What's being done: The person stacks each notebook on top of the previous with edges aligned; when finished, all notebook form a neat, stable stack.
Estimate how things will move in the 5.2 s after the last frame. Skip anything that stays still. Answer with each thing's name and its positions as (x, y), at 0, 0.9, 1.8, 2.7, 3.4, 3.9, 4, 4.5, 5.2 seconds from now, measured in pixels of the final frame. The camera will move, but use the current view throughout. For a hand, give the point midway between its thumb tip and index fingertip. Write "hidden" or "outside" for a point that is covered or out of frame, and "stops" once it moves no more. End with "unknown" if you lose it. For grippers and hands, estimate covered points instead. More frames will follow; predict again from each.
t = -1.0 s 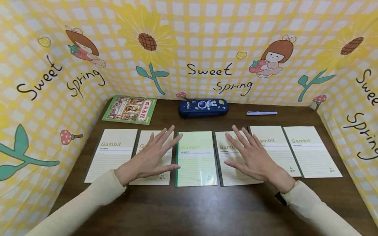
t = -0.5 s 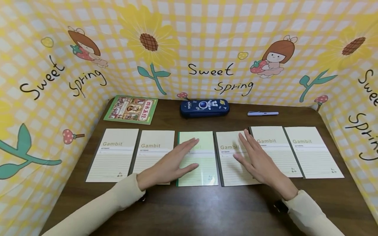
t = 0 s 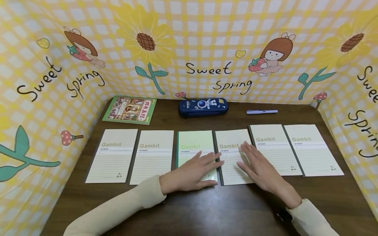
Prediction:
cream Gambit notebook: (236, 156) (237, 160) (238, 165) (238, 165) (240, 165) (238, 165) (237, 165) (228, 162) (208, 159)
right hand: (232, 153) (233, 162) (239, 165) (253, 174) (253, 178) (251, 179) (251, 179) (241, 175) (221, 171)

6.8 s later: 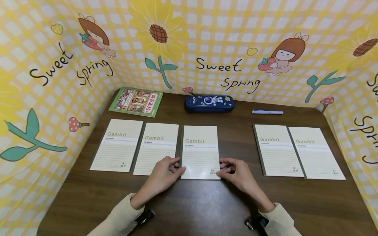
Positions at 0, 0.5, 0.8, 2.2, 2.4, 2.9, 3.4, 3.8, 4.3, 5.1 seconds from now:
cream Gambit notebook: (278, 149) (278, 149) (278, 149) (278, 149) (278, 149) (278, 149) (278, 149) (278, 149) (278, 150) (268, 149)
left hand: (177, 162) (177, 162) (178, 161) (206, 162) (213, 165) (232, 172) (251, 183) (261, 183) unknown
right hand: (211, 166) (211, 167) (211, 167) (235, 163) (241, 163) (260, 164) (277, 167) (283, 169) (282, 172) (271, 172)

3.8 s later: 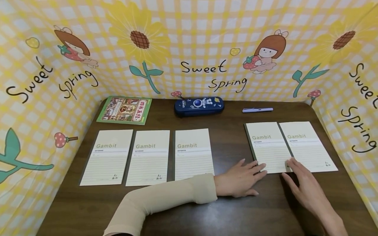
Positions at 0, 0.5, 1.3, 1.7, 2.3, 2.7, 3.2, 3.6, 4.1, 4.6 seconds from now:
cream Gambit notebook: (269, 147) (269, 147) (260, 148) (251, 148) (243, 150) (243, 150) (243, 150) (244, 151) (245, 150) (249, 154)
right hand: (276, 167) (275, 169) (264, 170) (255, 174) (246, 177) (246, 176) (249, 167) (252, 157) (256, 153) (259, 156)

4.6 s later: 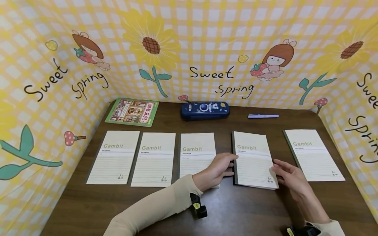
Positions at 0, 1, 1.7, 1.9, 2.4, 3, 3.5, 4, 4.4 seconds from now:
cream Gambit notebook: (254, 159) (252, 160) (233, 157) (227, 156) (213, 157) (200, 158) (198, 159) stops
left hand: (229, 154) (226, 160) (208, 158) (201, 158) (187, 160) (175, 163) stops
right hand: (265, 162) (260, 164) (242, 159) (237, 158) (222, 158) (210, 159) (208, 160) stops

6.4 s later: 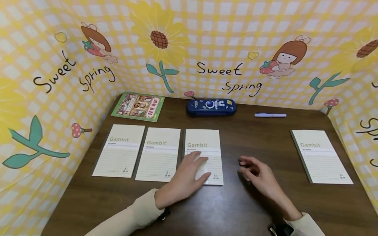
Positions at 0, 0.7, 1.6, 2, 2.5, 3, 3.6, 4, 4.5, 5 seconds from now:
cream Gambit notebook: (320, 156) (320, 156) (320, 156) (320, 156) (320, 155) (320, 155) (316, 155) (302, 153) (283, 151) (273, 152)
left hand: (203, 164) (236, 180) (280, 186) (302, 188) (312, 193) (308, 190) (301, 189) (284, 186) (265, 185) (253, 188)
right hand: (233, 163) (257, 167) (296, 169) (315, 170) (321, 172) (321, 172) (316, 174) (300, 173) (282, 173) (269, 176)

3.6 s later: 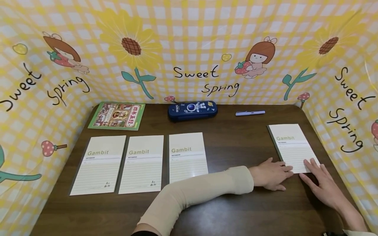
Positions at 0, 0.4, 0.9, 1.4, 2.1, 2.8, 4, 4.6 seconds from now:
cream Gambit notebook: (293, 148) (280, 147) (264, 148) (254, 150) (250, 153) (250, 152) (253, 155) (253, 160)
left hand: (283, 181) (268, 181) (250, 182) (238, 187) (232, 190) (236, 159) (229, 148) (226, 154)
right hand: (295, 166) (281, 166) (264, 168) (253, 172) (246, 177) (255, 161) (265, 153) (261, 159)

